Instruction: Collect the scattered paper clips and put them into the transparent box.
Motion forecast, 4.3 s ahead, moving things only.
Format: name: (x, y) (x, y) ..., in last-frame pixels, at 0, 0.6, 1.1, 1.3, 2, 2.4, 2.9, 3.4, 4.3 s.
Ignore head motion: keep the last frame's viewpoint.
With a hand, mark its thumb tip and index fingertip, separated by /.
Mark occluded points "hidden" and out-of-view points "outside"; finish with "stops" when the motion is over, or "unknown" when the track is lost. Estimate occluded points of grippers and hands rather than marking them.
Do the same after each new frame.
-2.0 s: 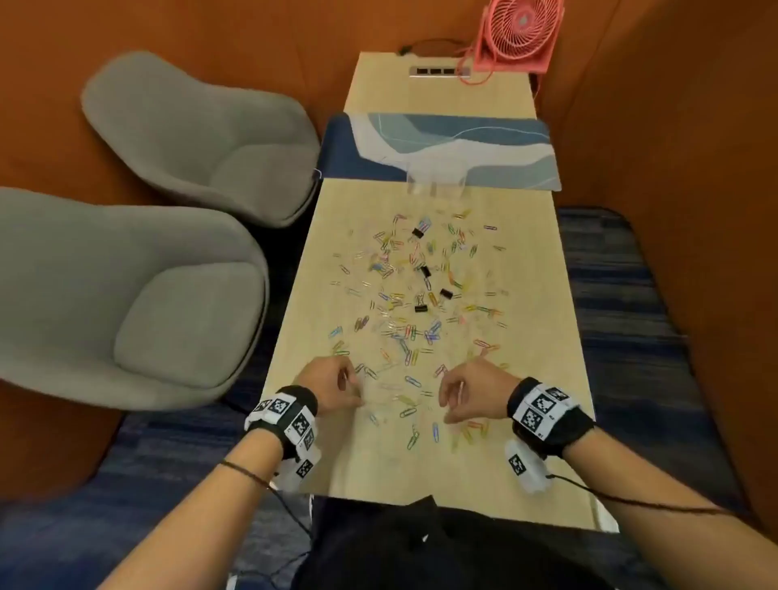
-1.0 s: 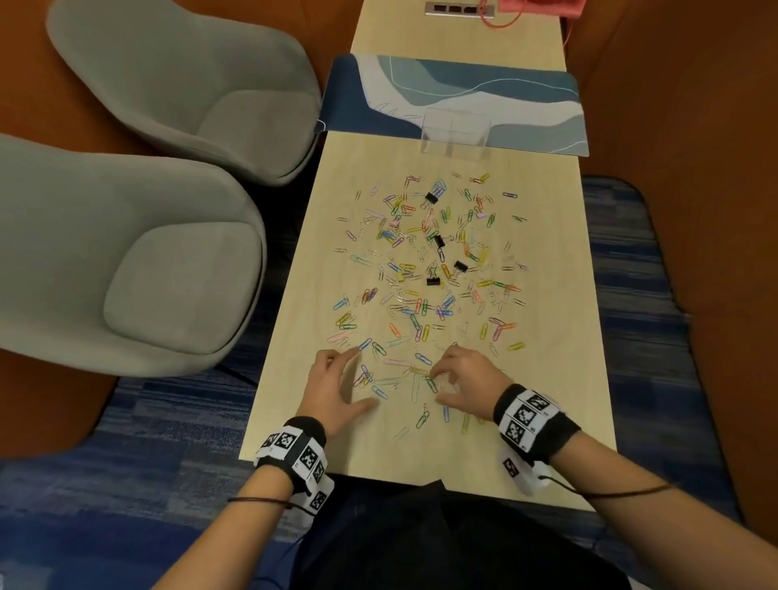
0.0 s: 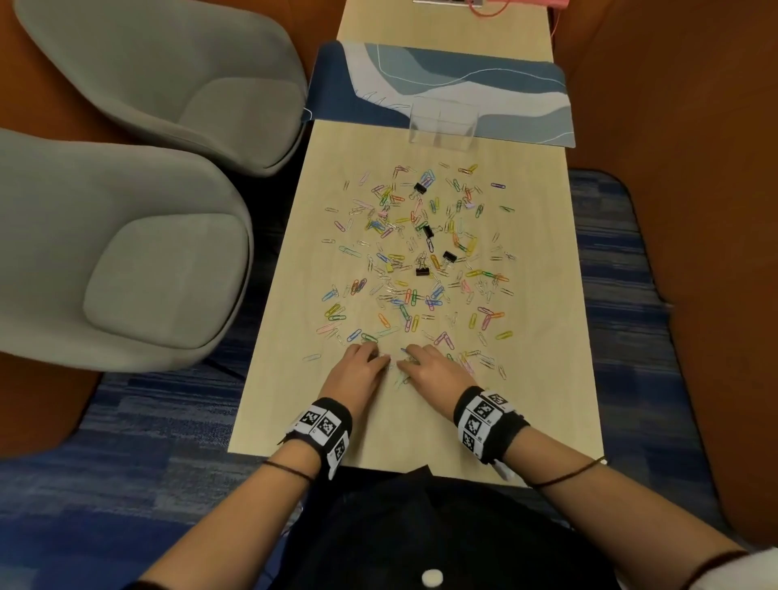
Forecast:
small bunch of paper clips: hidden hidden (383, 302) (393, 238) (458, 92) (452, 109) (448, 108) hidden hidden
small bunch of paper clips: hidden hidden (435, 315) (447, 273) (481, 99) (474, 98) (466, 100) (462, 103) hidden
left hand: (377, 384)/(384, 368) (382, 351)/(384, 346) (388, 306)/(389, 302) (393, 251)/(394, 243) (459, 96)/(459, 94) (449, 113)/(456, 106) (446, 114)/(455, 106) (439, 106)/(450, 98) (434, 152)/(430, 147)
right hand: (422, 381)/(408, 368) (432, 348)/(420, 347) (437, 315)/(439, 313) (450, 277)/(448, 279) (488, 93)/(484, 97) (477, 96)/(477, 92) (469, 100)/(466, 101) (466, 104)/(461, 102) (462, 122)/(456, 121)

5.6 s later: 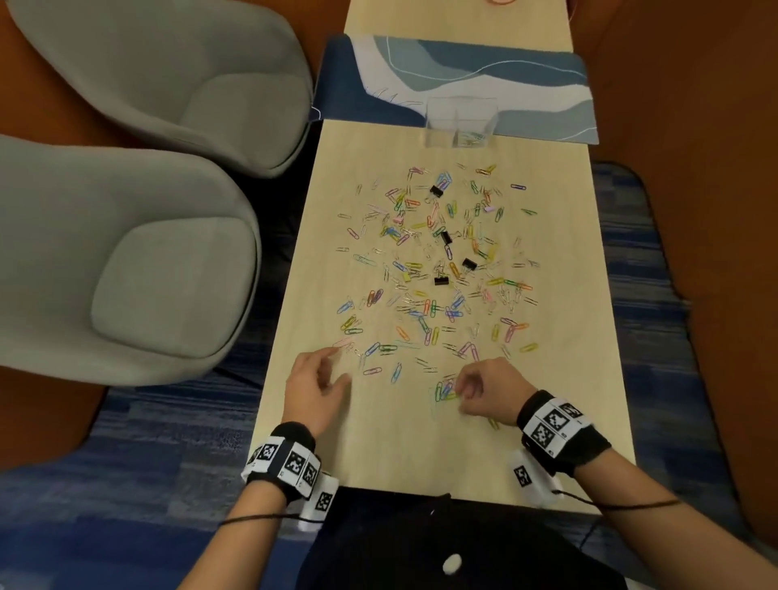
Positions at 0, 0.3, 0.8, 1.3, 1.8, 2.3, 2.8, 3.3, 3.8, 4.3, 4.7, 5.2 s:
small bunch of paper clips: hidden hidden hidden hidden hidden (392, 291) (437, 95) (479, 100) (480, 109) hidden hidden hidden
small bunch of paper clips: hidden hidden hidden hidden hidden (452, 297) (500, 118) (506, 97) (501, 102) (478, 106) hidden hidden
left hand: (348, 376)/(340, 349) (394, 390)/(372, 335) (402, 372)/(397, 348) (394, 361)/(396, 362) (392, 354)/(399, 352) (389, 306)/(389, 302) (443, 81)/(438, 77) (479, 102)/(484, 99) (483, 105)/(487, 101) (461, 106)/(469, 97) (437, 196)/(438, 189) (333, 320)/(328, 310)
right hand: (463, 410)/(458, 398) (435, 423)/(439, 383) (444, 391)/(429, 373) (450, 386)/(438, 388) (455, 361)/(444, 364) (452, 311)/(450, 305) (508, 116)/(506, 112) (513, 94)/(514, 97) (506, 101)/(508, 98) (483, 101)/(478, 100) (470, 202)/(468, 202) (490, 437)/(498, 437)

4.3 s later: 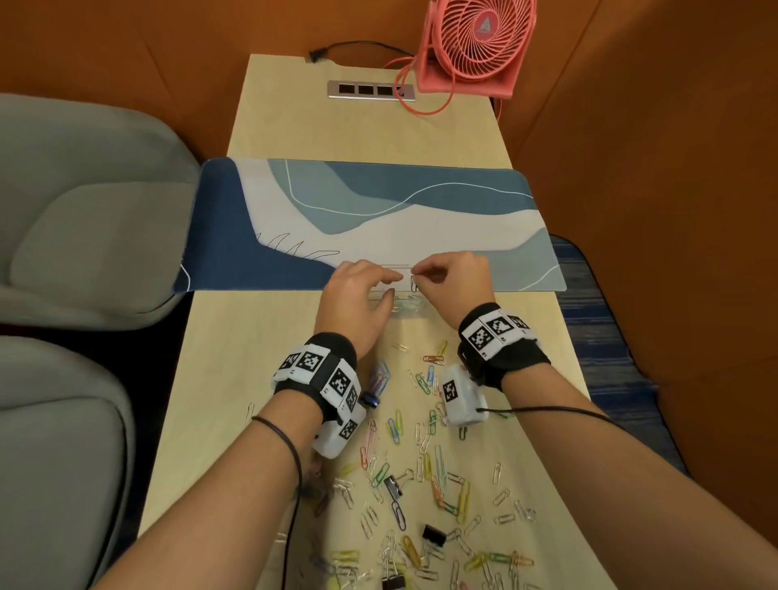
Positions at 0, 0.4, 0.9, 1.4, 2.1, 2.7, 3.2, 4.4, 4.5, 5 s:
small bunch of paper clips: hidden hidden hidden hidden hidden hidden outside (407, 285) (407, 286) (420, 288)
bunch of yellow and orange paper clips: hidden hidden hidden hidden hidden hidden outside (478, 271) (475, 273) (455, 276)
left hand: (389, 291)/(399, 278) (368, 462)/(370, 446) outside outside outside outside outside (410, 292)/(419, 288) (410, 293)/(419, 288) (423, 287)/(424, 283)
right hand: (420, 275)/(413, 273) (424, 469)/(420, 466) outside outside outside outside outside (481, 275)/(477, 261) (479, 275)/(475, 263) (458, 278)/(456, 267)

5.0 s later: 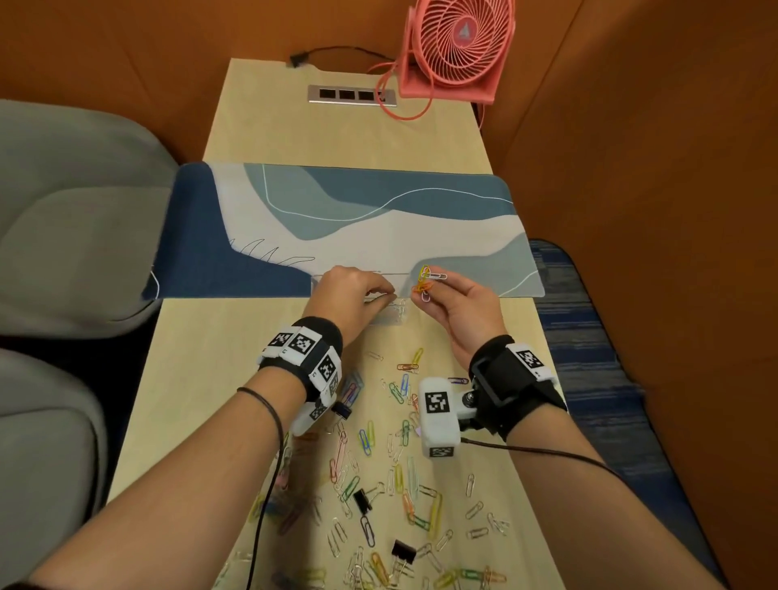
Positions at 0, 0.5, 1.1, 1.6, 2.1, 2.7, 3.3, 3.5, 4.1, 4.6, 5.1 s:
bunch of yellow and orange paper clips: (425, 283) (382, 280) hidden hidden hidden hidden hidden hidden hidden hidden hidden
small bunch of paper clips: hidden hidden hidden hidden hidden hidden hidden hidden hidden outside (334, 327)
small bunch of paper clips: hidden hidden hidden hidden hidden hidden hidden hidden outside outside (436, 333)
left hand: (393, 294)/(395, 290) (346, 303)/(355, 301) (311, 418)/(315, 408) outside outside outside outside outside outside outside (326, 315)/(323, 306)
right hand: (428, 285)/(427, 274) (396, 283)/(383, 285) (390, 391)/(382, 390) outside outside outside outside outside outside outside (454, 335)/(446, 335)

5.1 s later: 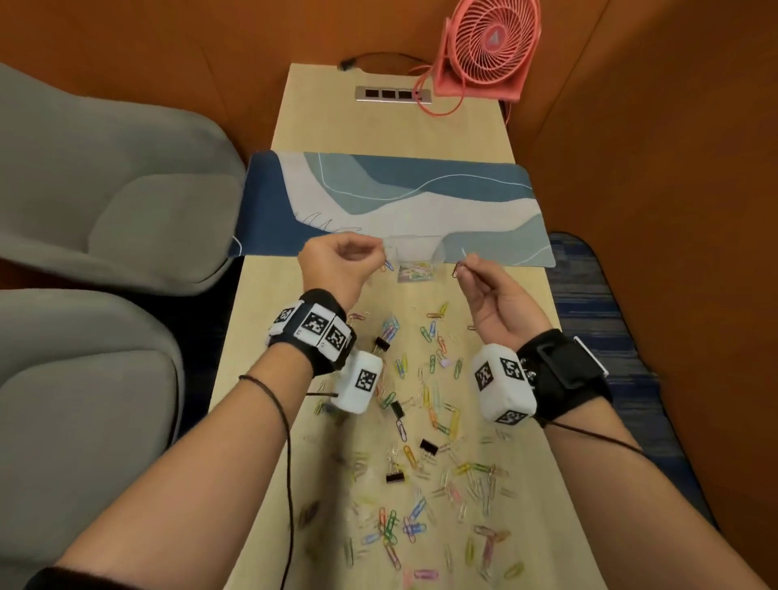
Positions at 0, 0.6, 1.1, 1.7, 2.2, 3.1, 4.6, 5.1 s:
small bunch of paper clips: (387, 262) (422, 252) hidden hidden hidden hidden hidden hidden
small bunch of paper clips: (461, 262) (442, 234) (426, 240) hidden hidden hidden hidden hidden
small bunch of paper clips: hidden hidden hidden hidden hidden hidden (337, 513) (343, 370)
small bunch of paper clips: hidden hidden hidden hidden hidden hidden (409, 527) (438, 422)
left hand: (382, 252)/(380, 246) (419, 252)/(422, 247) (407, 244)/(414, 239) (361, 326)/(371, 321) outside/(299, 503) (361, 581)/(362, 530) (336, 519)/(338, 513) (339, 384)/(339, 376)
right hand: (473, 263)/(468, 263) (451, 228)/(448, 226) (429, 246)/(428, 242) (434, 313)/(426, 312) outside outside/(456, 576) (421, 532)/(416, 532) (443, 431)/(440, 421)

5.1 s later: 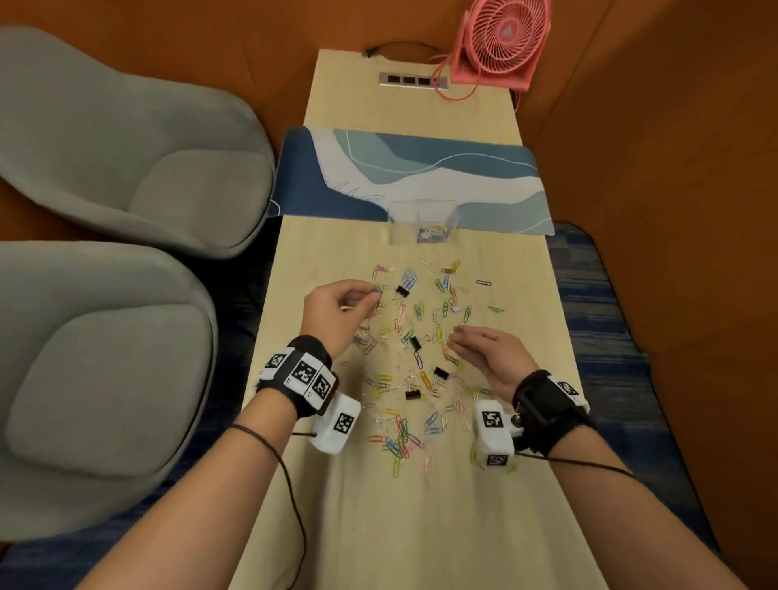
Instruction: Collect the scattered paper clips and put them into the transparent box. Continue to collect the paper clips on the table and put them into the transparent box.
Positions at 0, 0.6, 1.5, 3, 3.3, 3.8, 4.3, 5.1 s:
small bunch of paper clips: (379, 291) (440, 196) hidden hidden hidden hidden hidden hidden
small bunch of paper clips: (453, 337) (470, 212) (449, 204) hidden hidden hidden hidden hidden
small bunch of paper clips: hidden hidden hidden hidden hidden hidden (382, 426) (403, 254)
small bunch of paper clips: hidden hidden hidden hidden hidden hidden (429, 426) (463, 292)
left hand: (376, 301)/(376, 296) (439, 197)/(440, 195) (418, 210)/(419, 205) (388, 474)/(370, 418) (395, 455)/(396, 420) (376, 443)/(386, 440) (379, 428)/(381, 425) (403, 265)/(400, 261)
right hand: (457, 342)/(455, 337) (475, 210)/(472, 212) (451, 207)/(445, 201) (455, 473)/(454, 437) (425, 461)/(419, 416) (438, 442)/(422, 440) (433, 428)/(430, 426) (470, 296)/(467, 287)

